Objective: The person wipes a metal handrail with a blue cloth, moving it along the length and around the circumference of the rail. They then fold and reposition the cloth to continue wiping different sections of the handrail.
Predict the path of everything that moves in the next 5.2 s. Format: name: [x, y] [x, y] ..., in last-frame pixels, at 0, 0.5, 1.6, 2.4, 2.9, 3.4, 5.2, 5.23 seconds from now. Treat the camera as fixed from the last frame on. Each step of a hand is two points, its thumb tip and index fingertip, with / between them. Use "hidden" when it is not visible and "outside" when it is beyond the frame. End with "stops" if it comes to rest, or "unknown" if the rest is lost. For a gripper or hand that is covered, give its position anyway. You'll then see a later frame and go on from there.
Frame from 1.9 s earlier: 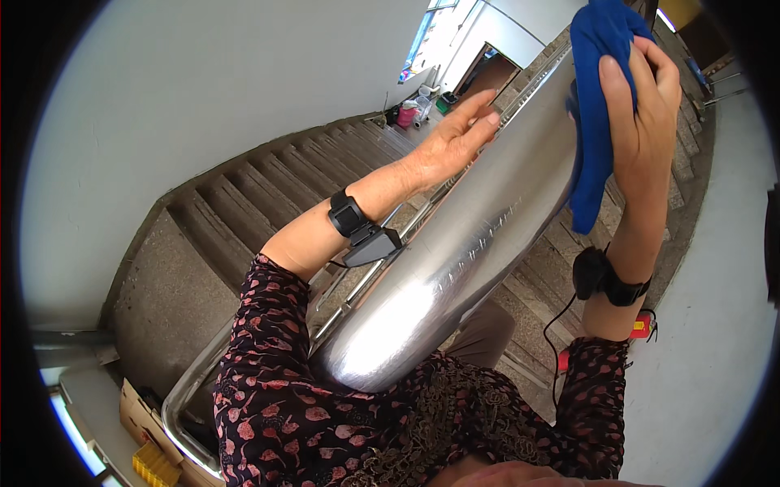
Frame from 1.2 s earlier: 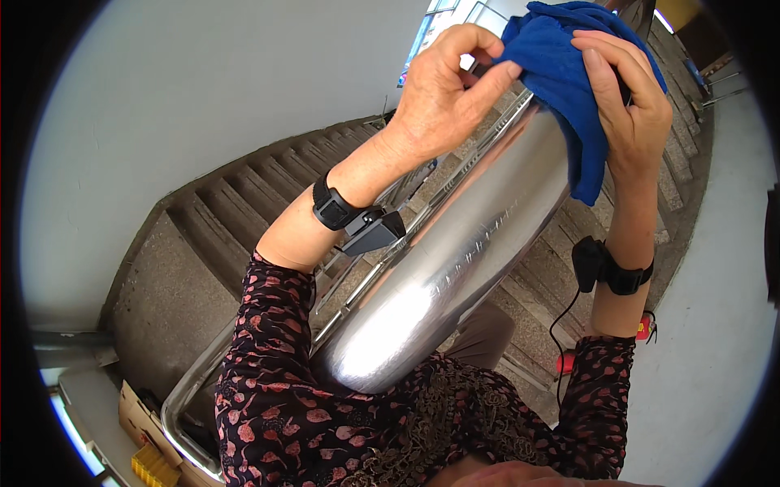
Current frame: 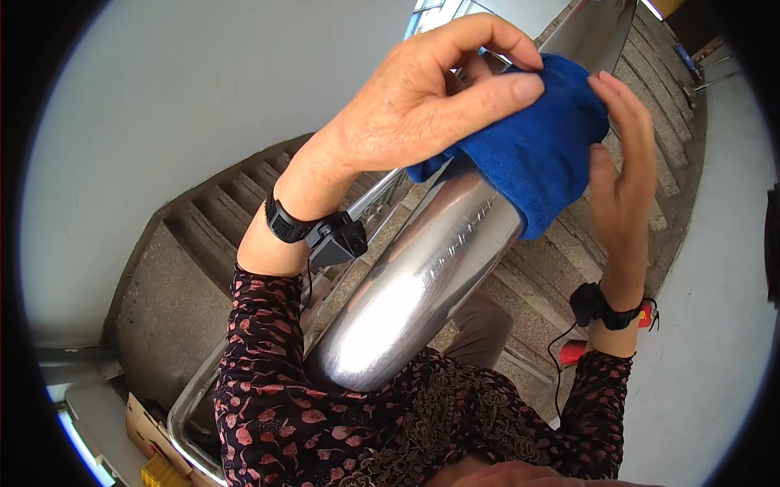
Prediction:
blue cloth: [536, 140] [548, 118] [533, 130] [511, 170] [531, 146] [535, 139] [531, 148] [531, 148]
left hand: [531, 104]/[527, 82] [536, 117]/[525, 52] [532, 149]/[559, 123] [500, 215]/[544, 72] [547, 197]/[561, 65] [526, 206]/[556, 69] [516, 190]/[556, 101] [516, 190]/[555, 100]
right hand: [601, 134]/[601, 90] [577, 35]/[554, 17] [579, 145]/[559, 50] [535, 135]/[535, 104] [578, 117]/[552, 79] [590, 121]/[560, 78] [610, 155]/[565, 89] [610, 154]/[565, 89]

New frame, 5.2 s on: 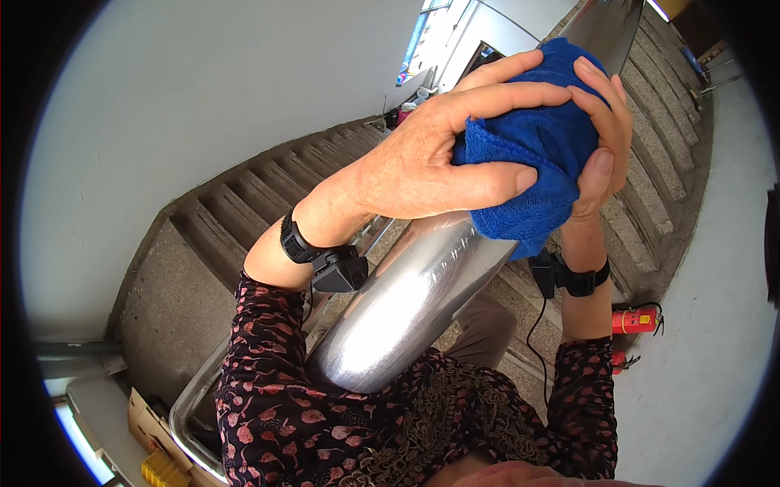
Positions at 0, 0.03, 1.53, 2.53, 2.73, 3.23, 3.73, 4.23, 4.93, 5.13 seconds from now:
blue cloth: [533, 146] [533, 146] [534, 147] [541, 140] [534, 140] [520, 161] [519, 166] [519, 167] [522, 160] [523, 160]
left hand: [517, 186]/[557, 100] [518, 186]/[557, 99] [514, 186]/[549, 88] [547, 116]/[535, 48] [542, 176]/[532, 58] [509, 236]/[538, 85] [501, 246]/[554, 119] [515, 229]/[558, 138] [521, 188]/[547, 130] [522, 180]/[547, 126]
right hand: [611, 153]/[567, 88] [611, 152]/[567, 88] [613, 156]/[569, 91] [559, 53]/[548, 49] [562, 54]/[515, 39] [556, 94]/[542, 69] [555, 151]/[546, 97] [575, 174]/[551, 104] [576, 139]/[558, 100] [579, 128]/[559, 97]

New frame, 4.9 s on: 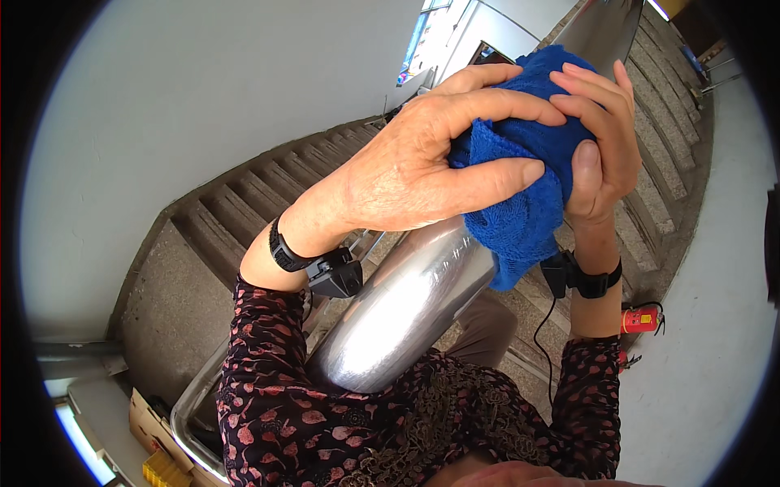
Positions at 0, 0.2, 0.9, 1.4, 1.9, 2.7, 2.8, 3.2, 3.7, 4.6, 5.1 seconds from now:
left hand: [524, 186]/[549, 128] [524, 178]/[549, 124] [512, 226]/[550, 111] [510, 214]/[551, 114] [513, 213]/[553, 116] unknown
right hand: [577, 137]/[560, 98] [580, 127]/[560, 95] [587, 100]/[564, 88] [597, 115]/[568, 93] unknown

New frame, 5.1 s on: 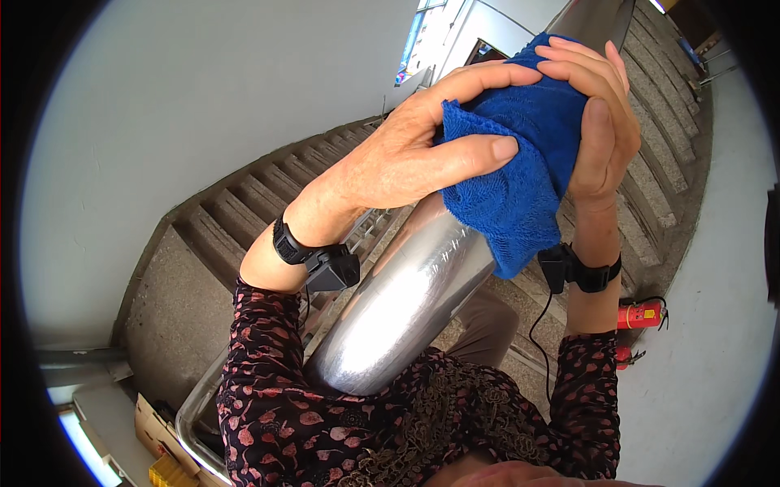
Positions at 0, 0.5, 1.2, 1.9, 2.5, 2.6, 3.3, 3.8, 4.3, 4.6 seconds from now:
blue cloth: [517, 149] [515, 148] [513, 149] [513, 150] [512, 151] [511, 150] [503, 159] [519, 147] [526, 132] [530, 137]

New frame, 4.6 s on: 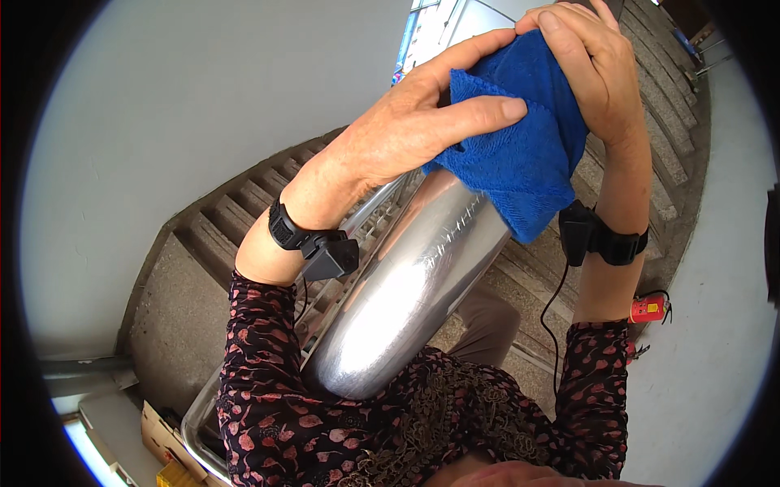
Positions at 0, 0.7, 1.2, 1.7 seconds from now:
blue cloth: [517, 131] [514, 143] [505, 160] [505, 161]
left hand: [520, 108]/[509, 44] [517, 194]/[523, 70] [491, 269]/[538, 135] [483, 278]/[531, 172]
right hand: [611, 48]/[562, 48] [585, 76]/[533, 44] [574, 143]/[545, 84] [553, 202]/[551, 126]

